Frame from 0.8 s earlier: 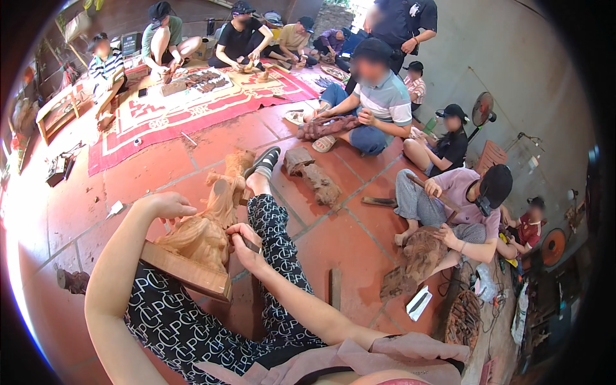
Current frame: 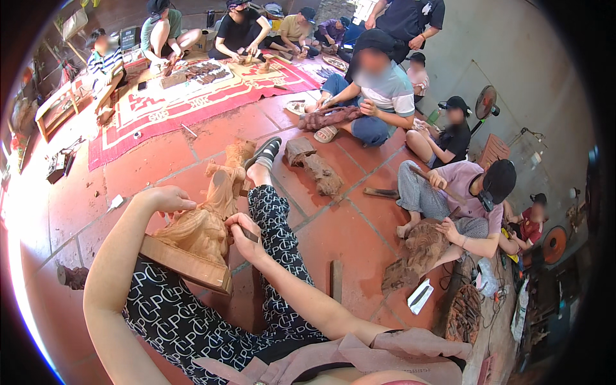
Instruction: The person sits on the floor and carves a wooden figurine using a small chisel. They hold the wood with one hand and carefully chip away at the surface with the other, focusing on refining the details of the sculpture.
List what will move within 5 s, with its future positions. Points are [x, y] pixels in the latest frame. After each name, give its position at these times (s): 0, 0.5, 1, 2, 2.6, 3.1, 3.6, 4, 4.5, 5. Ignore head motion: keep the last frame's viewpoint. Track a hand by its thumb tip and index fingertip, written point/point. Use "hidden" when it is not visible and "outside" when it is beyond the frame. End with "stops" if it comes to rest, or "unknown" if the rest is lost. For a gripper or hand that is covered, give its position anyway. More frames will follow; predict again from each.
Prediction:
light carved wooden figurine: [205, 226] [205, 226] [204, 227] [205, 229] [202, 229] [200, 230] [202, 232] [193, 235] [202, 232] [202, 229]
right hand: [235, 224]/[230, 224] [237, 224]/[231, 224] [234, 226]/[229, 226] [235, 225]/[230, 225] [233, 227]/[229, 226] [234, 226]/[230, 226] [244, 226]/[247, 222] [234, 228]/[234, 225] [235, 231]/[233, 231] [235, 230]/[232, 230]

